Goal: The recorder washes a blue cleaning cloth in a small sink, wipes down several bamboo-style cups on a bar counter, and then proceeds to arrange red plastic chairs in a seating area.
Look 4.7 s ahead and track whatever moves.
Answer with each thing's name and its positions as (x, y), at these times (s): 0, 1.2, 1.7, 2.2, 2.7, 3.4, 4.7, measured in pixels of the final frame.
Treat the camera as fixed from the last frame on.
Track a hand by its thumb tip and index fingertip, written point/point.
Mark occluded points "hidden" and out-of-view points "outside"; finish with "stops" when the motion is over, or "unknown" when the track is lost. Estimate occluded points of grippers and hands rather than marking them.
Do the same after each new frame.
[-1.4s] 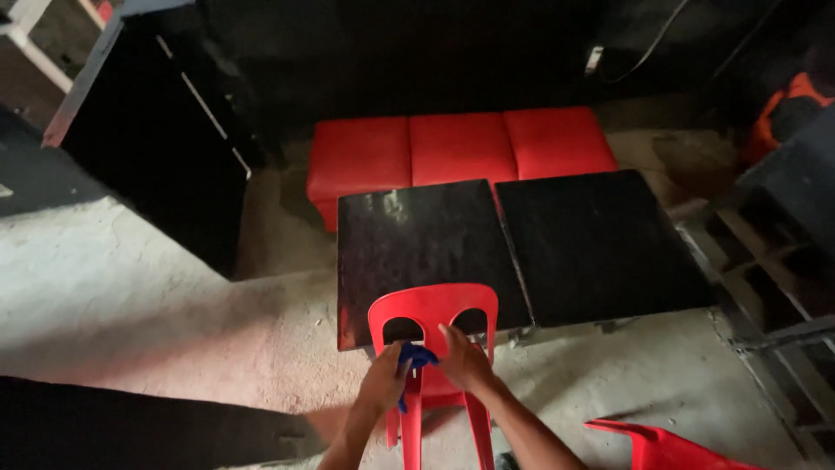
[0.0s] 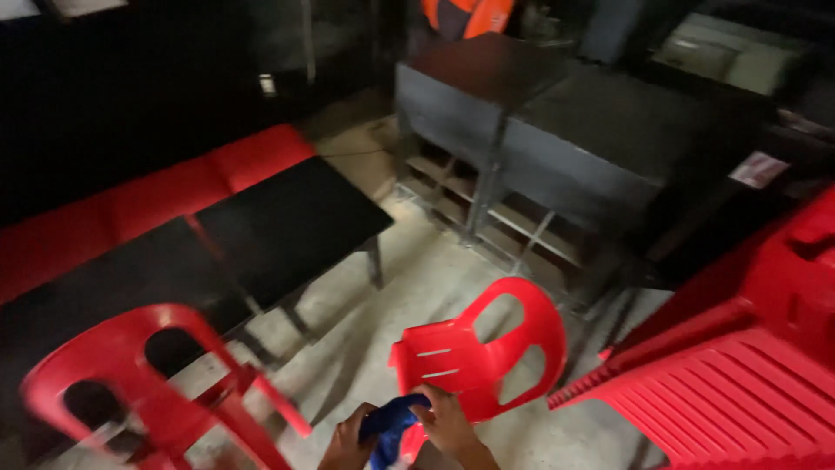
blue cleaning cloth: (393, 420) (429, 385) (403, 393) (373, 402) (335, 403) (282, 300) (253, 278)
red plastic chair: (472, 362) (472, 362) (472, 362) (472, 362) (359, 370) (331, 304) (258, 242)
left hand: (378, 434)/(378, 413) (427, 379)/(397, 373) unknown

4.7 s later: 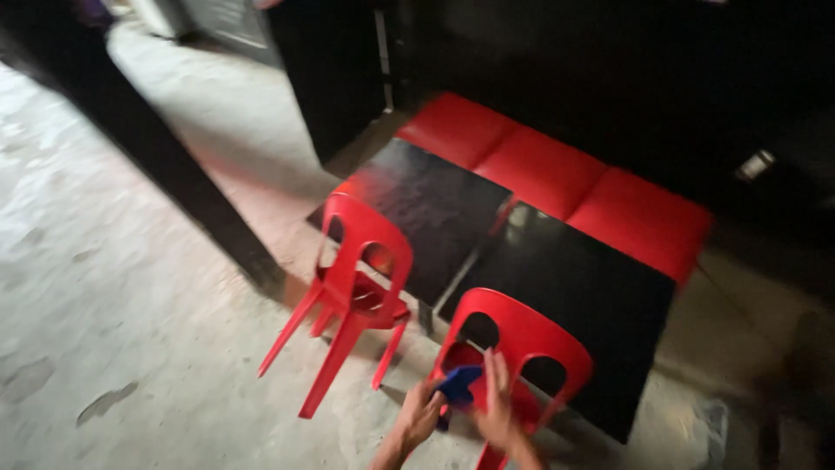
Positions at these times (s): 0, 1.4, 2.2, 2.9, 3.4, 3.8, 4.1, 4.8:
blue cleaning cloth: (458, 384) outside outside outside outside outside outside outside
left hand: (440, 394)/(449, 390) outside outside unknown
right hand: (464, 404)/(494, 354) (86, 469)/(88, 454) outside outside outside outside outside outside

